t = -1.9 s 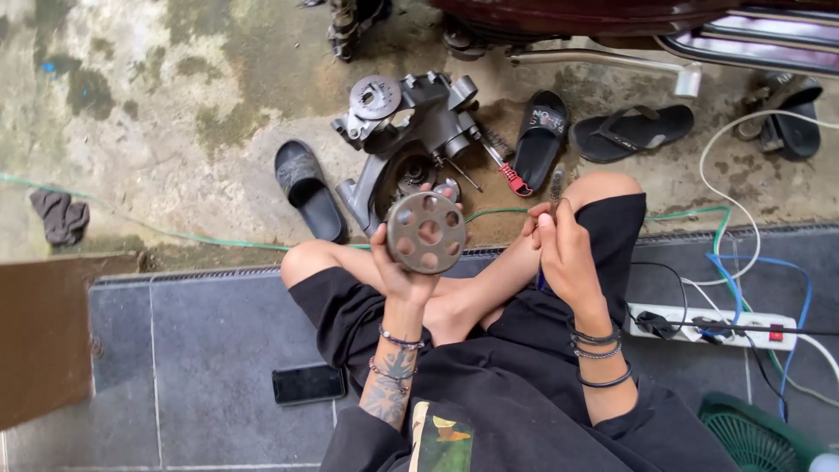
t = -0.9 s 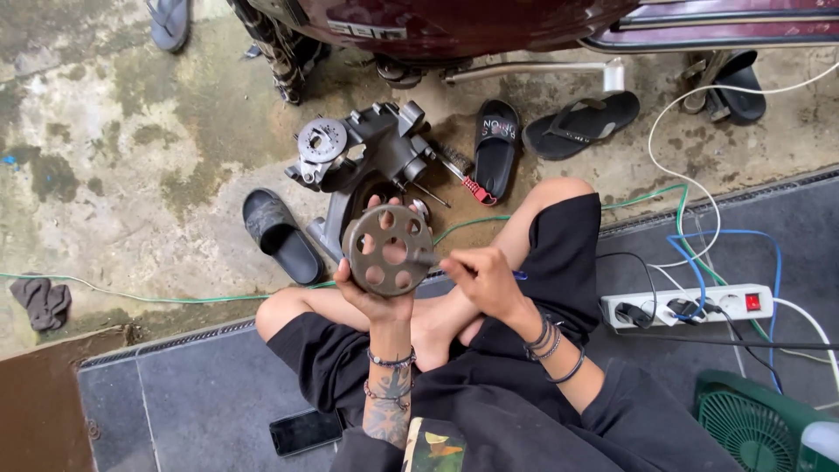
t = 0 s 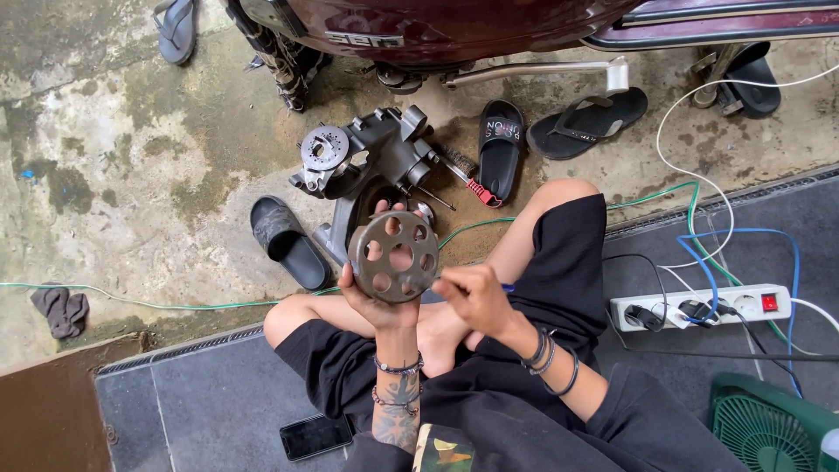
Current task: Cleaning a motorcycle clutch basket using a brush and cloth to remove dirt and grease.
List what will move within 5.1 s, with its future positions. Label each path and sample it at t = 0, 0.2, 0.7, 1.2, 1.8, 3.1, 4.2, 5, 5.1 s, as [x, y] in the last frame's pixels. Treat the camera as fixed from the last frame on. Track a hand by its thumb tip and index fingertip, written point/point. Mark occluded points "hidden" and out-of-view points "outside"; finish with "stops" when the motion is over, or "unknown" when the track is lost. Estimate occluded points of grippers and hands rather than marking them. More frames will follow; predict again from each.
round metal clutch basket with holes: [396, 257] [392, 255] [391, 259] [392, 266] [398, 266] [384, 270] [372, 270] [388, 265] [392, 267]
dirty toothbrush with blue handle: [454, 285] [462, 271] [461, 295] [610, 174] [465, 261] [454, 281] [447, 299] [458, 275] [449, 272]
left hand: [343, 267]/[377, 206] [336, 262]/[366, 221] [346, 269]/[369, 217] [347, 273]/[370, 224] [345, 262]/[372, 231] [338, 281]/[358, 229] [335, 285]/[359, 223] [344, 285]/[365, 214] [348, 284]/[367, 214]
right hand: [433, 278]/[461, 299] [444, 258]/[465, 287] [441, 285]/[455, 312] [584, 144]/[579, 174] [455, 249]/[463, 268] [439, 270]/[445, 288] [428, 292]/[437, 311] [450, 266]/[459, 296] [447, 265]/[458, 300]

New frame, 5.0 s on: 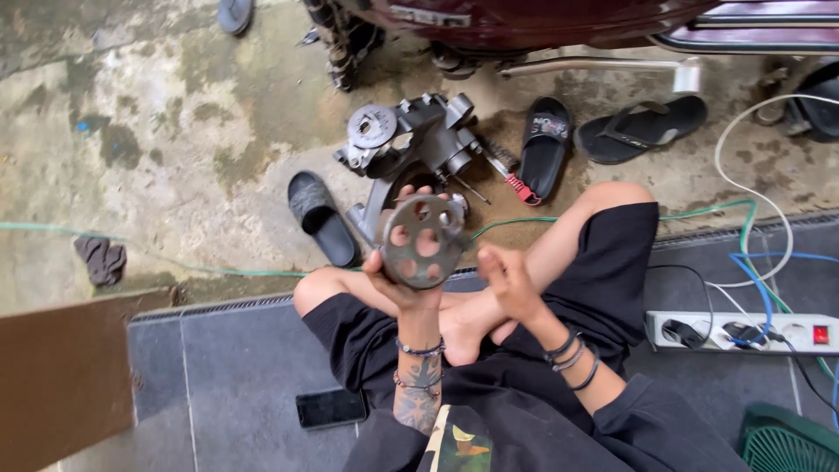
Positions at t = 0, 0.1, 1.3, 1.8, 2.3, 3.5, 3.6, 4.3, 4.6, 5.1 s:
round metal clutch basket with holes: [422, 241] [427, 244] [418, 236] [431, 244] [429, 240] [454, 245] [448, 246] [437, 214] [431, 209] [408, 204]
dirty toothbrush with blue handle: [492, 260] [484, 255] [503, 246] [492, 247] [520, 219] [527, 171] [536, 155] [509, 253] [489, 251] [481, 255]
left hand: [377, 255]/[404, 187] [382, 254]/[407, 186] [380, 250]/[400, 185] [399, 252]/[429, 185] [380, 247]/[413, 186] [407, 237]/[443, 214] [402, 222]/[421, 238] [388, 212]/[419, 161] [382, 206]/[408, 160] [351, 174]/[383, 180]
right hand: [484, 249]/[489, 281] [482, 247]/[490, 284] [502, 240]/[500, 272] [482, 241]/[495, 267] [526, 214]/[516, 221] [501, 179]/[513, 189] [509, 157]/[523, 172] [513, 257]/[501, 230] [494, 261]/[484, 241] [483, 261]/[471, 277]

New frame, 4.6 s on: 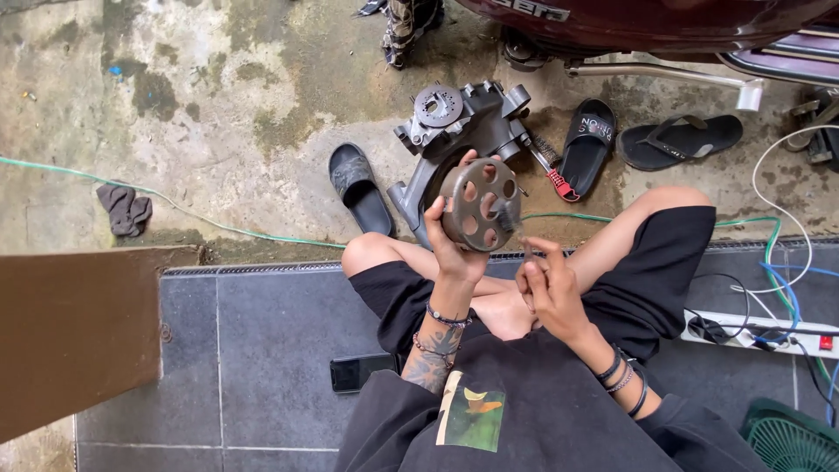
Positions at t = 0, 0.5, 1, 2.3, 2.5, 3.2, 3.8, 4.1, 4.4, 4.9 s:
round metal clutch basket with holes: [482, 205] [471, 198] [457, 199] [471, 215] [474, 218] [481, 227] [499, 240] stops
dirty toothbrush with blue handle: [528, 252] [518, 255] [532, 257] [547, 217] [527, 224] [545, 186] [556, 185] [548, 194] [549, 198] [549, 205]
left hand: [437, 196]/[464, 153] [419, 162]/[450, 171] [404, 174]/[435, 180] [444, 229]/[456, 158] [447, 234]/[458, 164] [460, 241]/[481, 172] [534, 275]/[510, 192] [525, 276]/[502, 197] stops
right hand: [532, 262]/[524, 241] [521, 260]/[504, 274] [534, 260]/[523, 281] [549, 217]/[531, 238] [516, 220]/[519, 237] [552, 189]/[539, 186] [521, 195]/[551, 192] [516, 205]/[546, 198] [523, 201]/[545, 200] [526, 209]/[545, 205]

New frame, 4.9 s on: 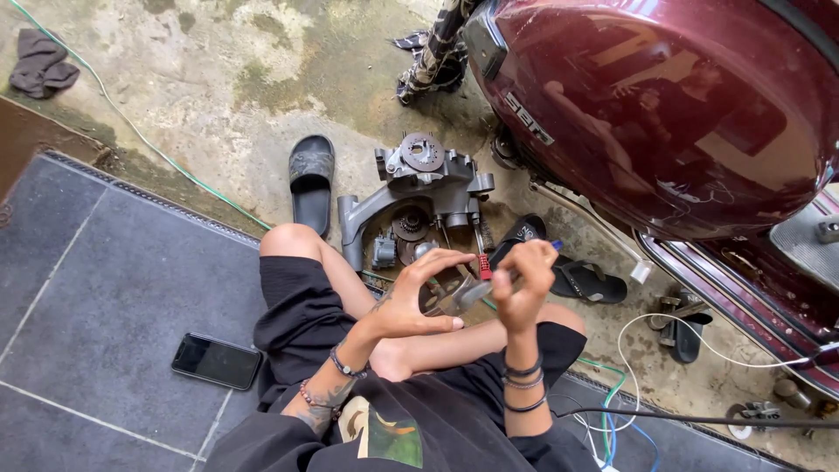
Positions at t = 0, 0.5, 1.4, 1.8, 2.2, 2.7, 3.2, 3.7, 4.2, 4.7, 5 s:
round metal clutch basket with holes: [448, 288] [447, 286] [467, 283] [468, 286] [470, 287] [484, 279] [494, 279] [494, 289] [501, 288] [489, 283] [468, 281]
dirty toothbrush with blue handle: [505, 275] [521, 268] [523, 287] [527, 281] [525, 280] [531, 297] [541, 299] [542, 298] [534, 311] [539, 292] [503, 299]
left hand: [467, 328]/[473, 255] [466, 324]/[471, 250] [488, 321]/[486, 245] [492, 322]/[485, 248] [491, 324]/[485, 252] [503, 316]/[500, 243] [512, 317]/[512, 246] [514, 327]/[519, 251] [519, 326]/[522, 248] [505, 324]/[510, 246] [468, 304]/[484, 241]
right hand: [489, 271]/[497, 275] [506, 257]/[513, 269] [511, 286]/[513, 288] [520, 277]/[523, 286] [515, 275]/[519, 285] [520, 295]/[519, 296] [523, 301]/[529, 306] [530, 301]/[533, 300] [524, 316]/[525, 311] [521, 296]/[523, 294] [494, 292]/[488, 301]

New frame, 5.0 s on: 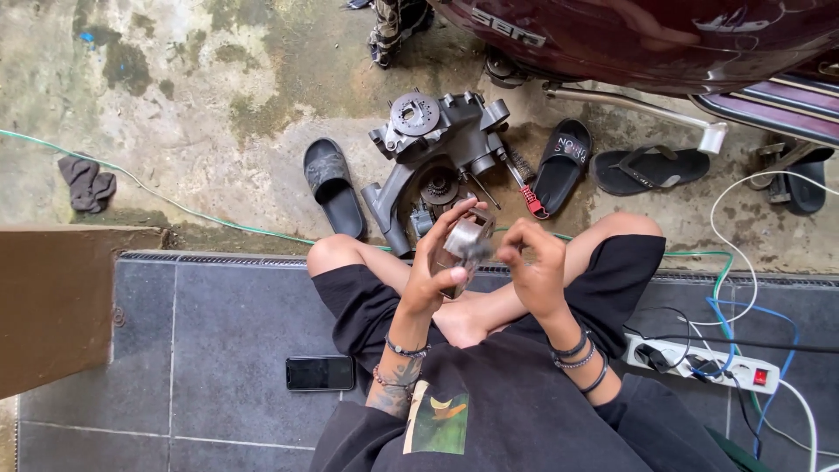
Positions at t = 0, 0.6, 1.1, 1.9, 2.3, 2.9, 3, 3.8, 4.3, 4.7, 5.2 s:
round metal clutch basket with holes: [463, 249] [461, 232] [482, 238] [472, 201] [493, 168] [482, 208] [485, 214] [487, 214] [483, 218] [481, 218] [477, 222]
dirty toothbrush with blue handle: [511, 253] [499, 265] [510, 267] [553, 267] [544, 252] [538, 284] [537, 283] [520, 291] [515, 302] [515, 290] [514, 304]
left hand: [465, 277]/[473, 198] [413, 218]/[458, 170] [446, 239]/[485, 180] [421, 184]/[462, 142] [474, 183]/[466, 95] [468, 199]/[478, 164] [453, 200]/[478, 165] [452, 173]/[482, 167] [451, 179]/[475, 175] [444, 182]/[472, 177] [436, 182]/[464, 178]
right hand: [493, 252]/[499, 256] [508, 254]/[508, 249] [514, 254]/[515, 261] [516, 283]/[535, 246] [504, 258]/[533, 185] [534, 295]/[519, 271] [540, 298]/[522, 279] [522, 297]/[499, 319] [515, 312]/[506, 335] [518, 291]/[504, 321] [515, 304]/[509, 336]

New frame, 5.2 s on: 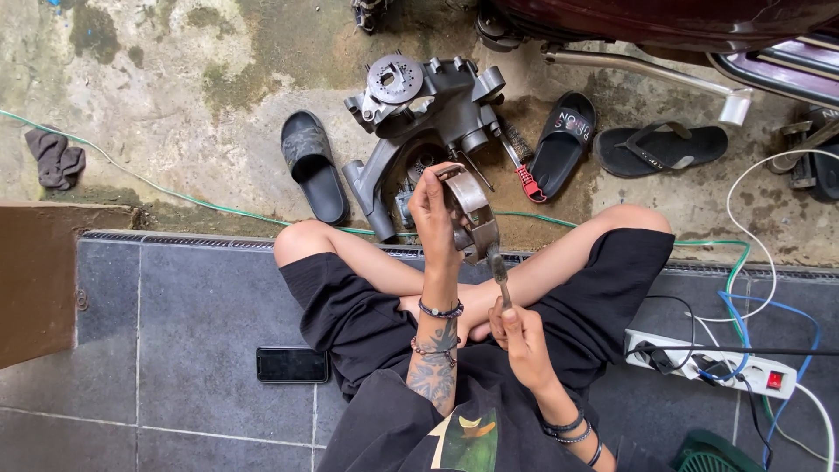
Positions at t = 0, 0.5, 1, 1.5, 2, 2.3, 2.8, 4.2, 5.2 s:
round metal clutch basket with holes: [469, 215] [478, 217] [478, 217] [494, 221] [493, 221] [489, 225] [488, 230] [497, 235] [505, 227]
dirty toothbrush with blue handle: [507, 303] [528, 277] [540, 281] [544, 284] [543, 283] [547, 287] [556, 288] [580, 264] [596, 232]
left hand: [424, 171]/[456, 167] [429, 172]/[460, 164] [429, 177]/[461, 172] [440, 174]/[472, 173] [437, 175]/[468, 173] [432, 180]/[463, 176] [437, 190]/[465, 184] [460, 175]/[496, 171] [471, 175]/[503, 172]
right hand: [509, 303]/[501, 337] [531, 284]/[512, 312] [548, 285]/[524, 282] [551, 293]/[536, 277] [551, 292]/[537, 274] [553, 295]/[539, 277] [564, 298]/[552, 283] [585, 272]/[570, 249] [566, 237]/[570, 228]

